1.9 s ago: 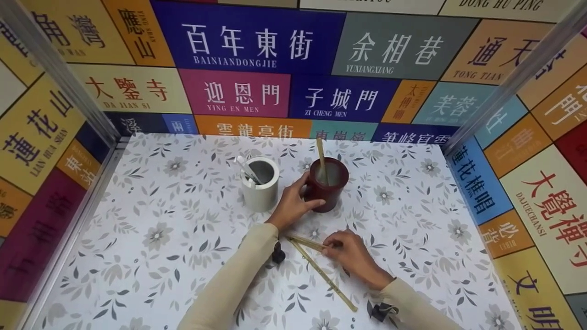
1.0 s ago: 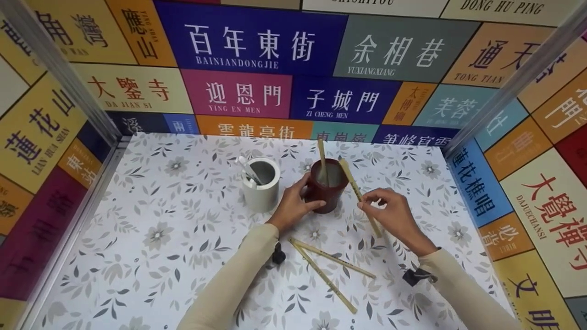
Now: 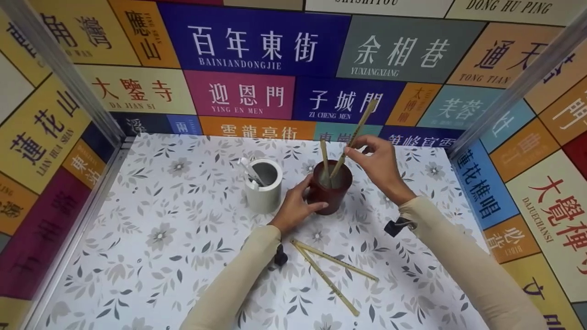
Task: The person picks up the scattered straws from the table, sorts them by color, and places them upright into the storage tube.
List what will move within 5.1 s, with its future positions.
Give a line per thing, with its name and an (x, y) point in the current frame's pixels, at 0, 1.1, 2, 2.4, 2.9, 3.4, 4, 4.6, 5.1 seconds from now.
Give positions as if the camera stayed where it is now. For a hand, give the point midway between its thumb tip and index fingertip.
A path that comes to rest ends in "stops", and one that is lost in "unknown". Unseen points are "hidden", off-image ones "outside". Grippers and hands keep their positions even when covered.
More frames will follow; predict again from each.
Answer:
tan bamboo straw: (352, 140) (327, 162) stops
tan bamboo straw: (336, 260) (336, 260) (336, 260) (336, 260) (337, 252) (342, 220) (342, 163) (330, 149) (328, 152)
right hand: (351, 145) (343, 202) (338, 249) (334, 253) (339, 248) (349, 219) (350, 164) (336, 144) (334, 148)

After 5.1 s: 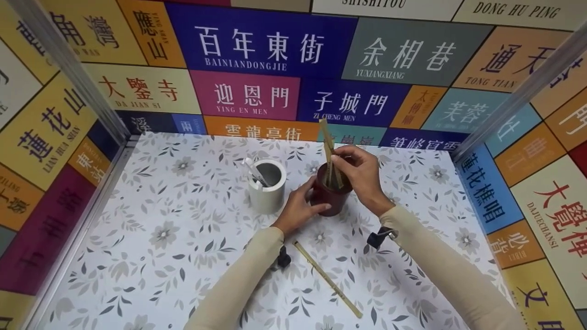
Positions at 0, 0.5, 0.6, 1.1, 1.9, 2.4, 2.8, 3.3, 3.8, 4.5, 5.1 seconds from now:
tan bamboo straw: (332, 154) (345, 164) (347, 166) (323, 167) stops
tan bamboo straw: (328, 280) (328, 280) (328, 280) (328, 280) (328, 280) (328, 280) (327, 278) (328, 270) (344, 260) (365, 189) (363, 142)
right hand: (338, 150) (349, 167) (351, 170) (355, 180) (334, 230) (323, 260) (322, 266) (329, 265) (346, 254) (370, 185) (368, 142)

